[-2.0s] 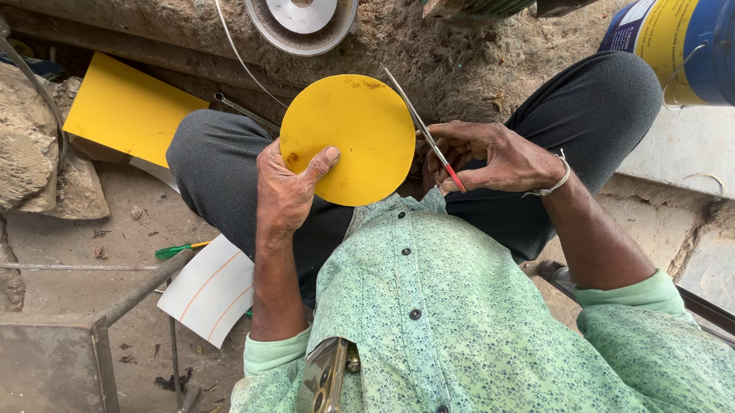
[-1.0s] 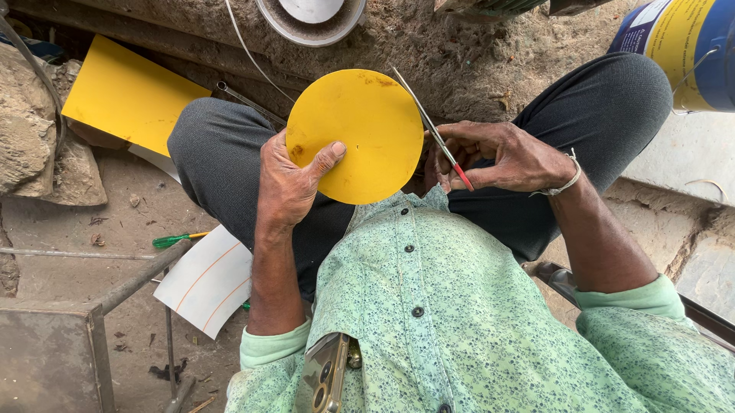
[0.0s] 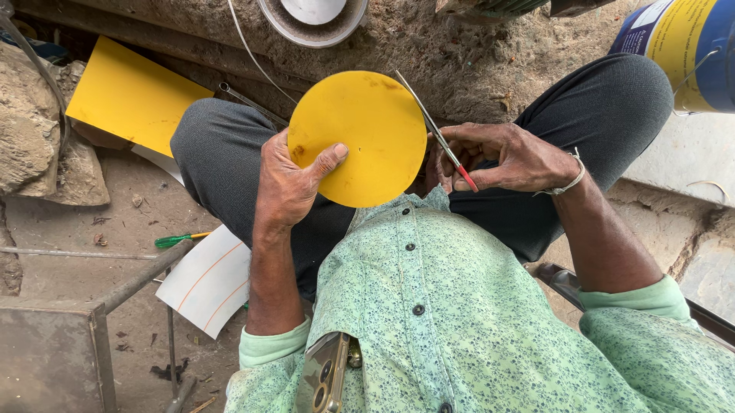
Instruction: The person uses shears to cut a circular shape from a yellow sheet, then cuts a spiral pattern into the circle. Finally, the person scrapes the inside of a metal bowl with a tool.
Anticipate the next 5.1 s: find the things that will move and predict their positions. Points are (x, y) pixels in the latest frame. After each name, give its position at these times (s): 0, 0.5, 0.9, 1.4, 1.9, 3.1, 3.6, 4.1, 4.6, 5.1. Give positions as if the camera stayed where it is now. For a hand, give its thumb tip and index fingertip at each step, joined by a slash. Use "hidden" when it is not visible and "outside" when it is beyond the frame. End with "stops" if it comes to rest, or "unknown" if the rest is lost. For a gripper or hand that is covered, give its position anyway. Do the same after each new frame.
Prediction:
yellow sheet disc: (357, 139) (367, 151) (365, 152) (365, 155) (366, 158) (371, 170) (366, 167) (328, 102) (337, 101) (328, 112)
red-handled scissors: (442, 140) (444, 140) (444, 141) (447, 144) (446, 144) (449, 149) (461, 134) (408, 126) (399, 181) (380, 173)
left hand: (344, 152)/(339, 135) (351, 160)/(347, 142) (351, 160)/(346, 141) (351, 163)/(347, 142) (353, 165)/(350, 144) (358, 175)/(356, 156) (353, 172)/(352, 154) (314, 123)/(309, 106) (321, 115)/(288, 73) (325, 127)/(307, 98)
right hand: (463, 189)/(433, 131) (469, 187)/(441, 134) (469, 191)/(438, 137) (472, 191)/(444, 138) (472, 192)/(442, 138) (485, 191)/(451, 142) (484, 185)/(453, 129) (401, 177)/(406, 136) (397, 197)/(386, 153) (396, 202)/(381, 158)

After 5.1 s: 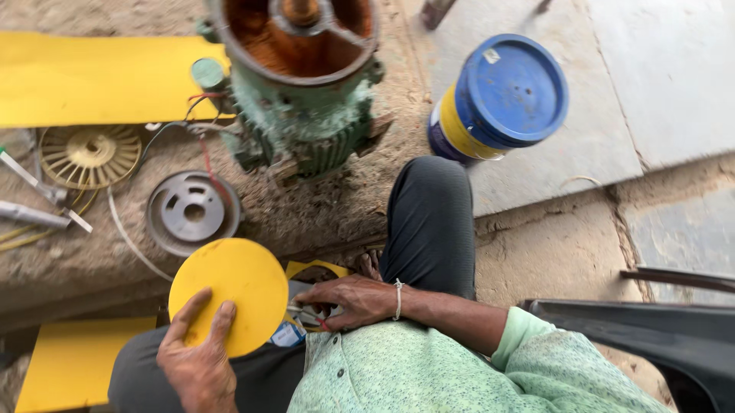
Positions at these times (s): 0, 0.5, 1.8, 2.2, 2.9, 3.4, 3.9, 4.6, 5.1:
yellow sheet disc: (230, 296) (232, 294) (234, 323) (285, 297) (290, 280) (283, 274) (279, 254) (269, 267) (285, 243)
red-handled scissors: (301, 311) (290, 320) (292, 339) (304, 330) (323, 317) (323, 311) (308, 306) (305, 308) (307, 295)
left hand: (231, 309)/(210, 295) (236, 304)/(218, 289) (196, 314)/(179, 303) (255, 295)/(232, 277) (249, 292)/(241, 278) (236, 288)/(227, 279) (247, 293)/(247, 284) (225, 285)/(223, 276) (249, 284)/(253, 276)
right hand: (325, 327)/(298, 299) (322, 346)/(289, 308) (313, 349)/(280, 327) (340, 316)/(313, 295) (332, 329)/(310, 294) (330, 306)/(322, 306) (314, 330)/(306, 315) (319, 334)/(309, 316) (317, 326)/(309, 309)

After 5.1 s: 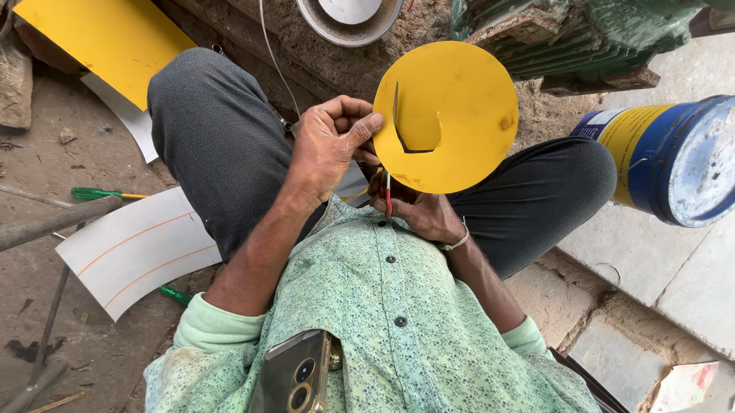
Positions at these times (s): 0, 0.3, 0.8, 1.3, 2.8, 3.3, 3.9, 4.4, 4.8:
yellow sheet disc: (444, 117) (453, 135) (420, 111) (441, 116) (458, 119) (444, 101) (450, 116) (450, 108) (437, 117)
red-handled scissors: (388, 174) (395, 178) (379, 176) (384, 172) (404, 165) (394, 159) (401, 168) (398, 162) (392, 172)
left hand: (377, 116)/(377, 112) (386, 137)/(384, 137) (365, 97)/(363, 93) (375, 112)/(374, 107) (383, 103)/(384, 95) (374, 93)/(375, 79) (380, 98)/(380, 88) (374, 97)/(376, 88) (371, 98)/(369, 88)
right hand: (375, 206)/(374, 186) (380, 205)/(378, 170) (373, 206)/(369, 170) (372, 203)/(371, 180) (394, 199)/(393, 176) (392, 193)/(390, 162) (390, 204)/(388, 166) (388, 198)/(387, 163) (385, 203)/(379, 162)

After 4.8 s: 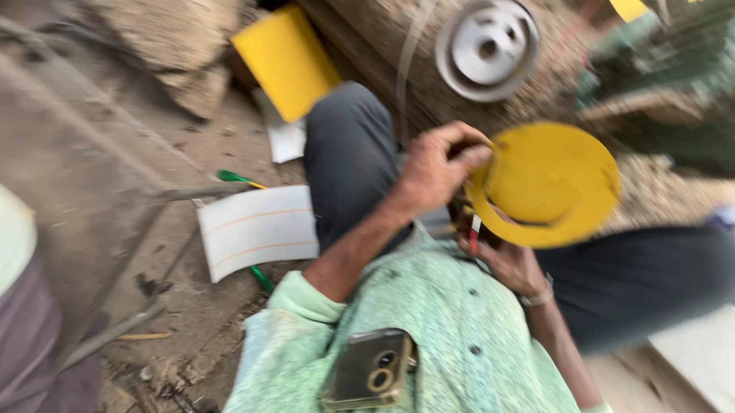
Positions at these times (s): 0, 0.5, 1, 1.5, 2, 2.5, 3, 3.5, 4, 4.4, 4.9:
yellow sheet disc: (543, 184) (537, 187) (549, 189) (545, 173) (541, 192) (549, 174) (530, 176) (544, 194) (556, 172) (548, 161) (538, 190)
red-handled scissors: (478, 220) (475, 218) (478, 216) (477, 210) (476, 220) (477, 211) (468, 213) (480, 220) (480, 205) (477, 205) (476, 214)
left hand: (489, 152)/(488, 143) (484, 159)/(485, 153) (483, 174)/(485, 170) (484, 166)/(485, 161) (484, 165)/(486, 162) (482, 152)/(485, 149) (554, 123)/(555, 115) (555, 136)/(557, 130) (542, 119)/(543, 109) (538, 113)/(538, 101) (554, 131)/(550, 129)
right hand: (464, 245)/(467, 208) (457, 248)/(459, 212) (458, 243)/(465, 214) (456, 239)/(461, 210) (452, 248)/(459, 228) (455, 242)/(460, 215) (450, 247)/(455, 207) (465, 250)/(466, 204) stops

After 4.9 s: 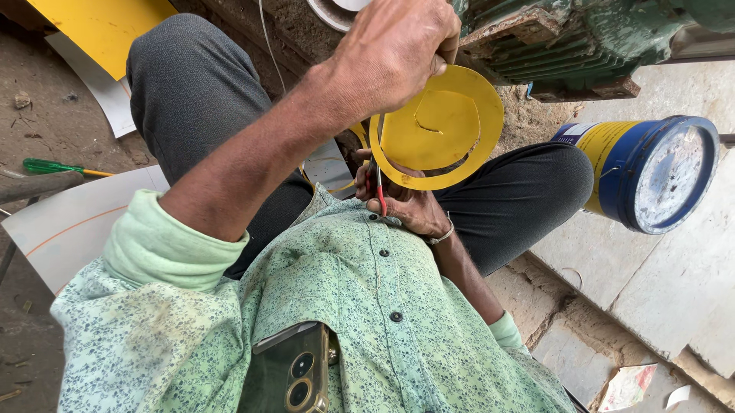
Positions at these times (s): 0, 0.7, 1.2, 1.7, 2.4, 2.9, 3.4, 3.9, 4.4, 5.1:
yellow sheet disc: (436, 127) (450, 103) (451, 91) (449, 100) (447, 112) (452, 107) (451, 103) (448, 111) (444, 101) (423, 102)
red-handled scissors: (378, 163) (380, 153) (379, 148) (388, 149) (376, 159) (378, 156) (376, 155) (376, 154) (375, 153) (346, 154)
left hand: (445, 59)/(441, 56) (432, 40)/(431, 29) (418, 38)/(418, 32) unknown
right hand: (369, 206)/(361, 154) (366, 199)/(362, 153) (363, 199)/(362, 152) (375, 192)/(376, 135) (361, 198)/(361, 147) (362, 197)/(362, 147) (360, 200)/(359, 149) (360, 200)/(360, 150) (357, 198)/(357, 150) (345, 199)/(336, 156)

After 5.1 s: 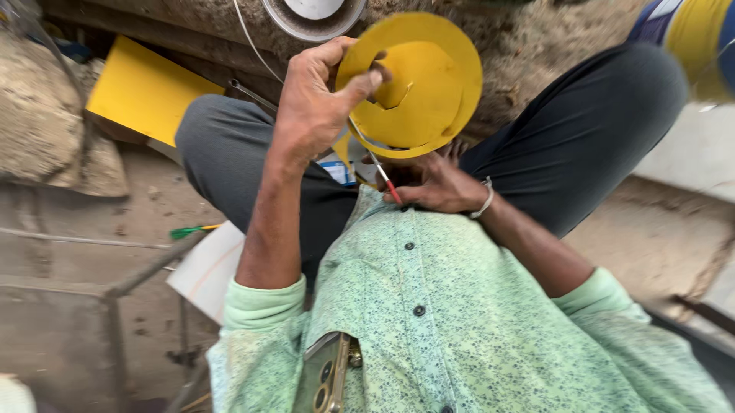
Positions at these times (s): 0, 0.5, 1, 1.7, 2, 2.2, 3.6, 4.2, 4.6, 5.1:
yellow sheet disc: (409, 85) (428, 65) (444, 93) (439, 81) (427, 87) (426, 86) (418, 81) (428, 82) (436, 93) (432, 85)
red-handled scissors: (374, 161) (383, 152) (392, 152) (388, 155) (382, 159) (380, 158) (375, 160) (379, 159) stops
left hand: (376, 77)/(380, 59) (343, 87)/(367, 53) (366, 107)/(380, 73) (366, 110)/(383, 82) (352, 100)/(368, 61) (353, 100)/(363, 60) (342, 94)/(350, 52) (346, 100)/(354, 61) (356, 104)/(366, 69) (352, 107)/(361, 70)
right hand: (385, 204)/(369, 165) (404, 215)/(371, 172) (409, 210)/(384, 172) (400, 214)/(374, 172) (400, 220)/(369, 175) (400, 220)/(368, 175) (394, 222)/(365, 180) (393, 220)/(367, 175) stops

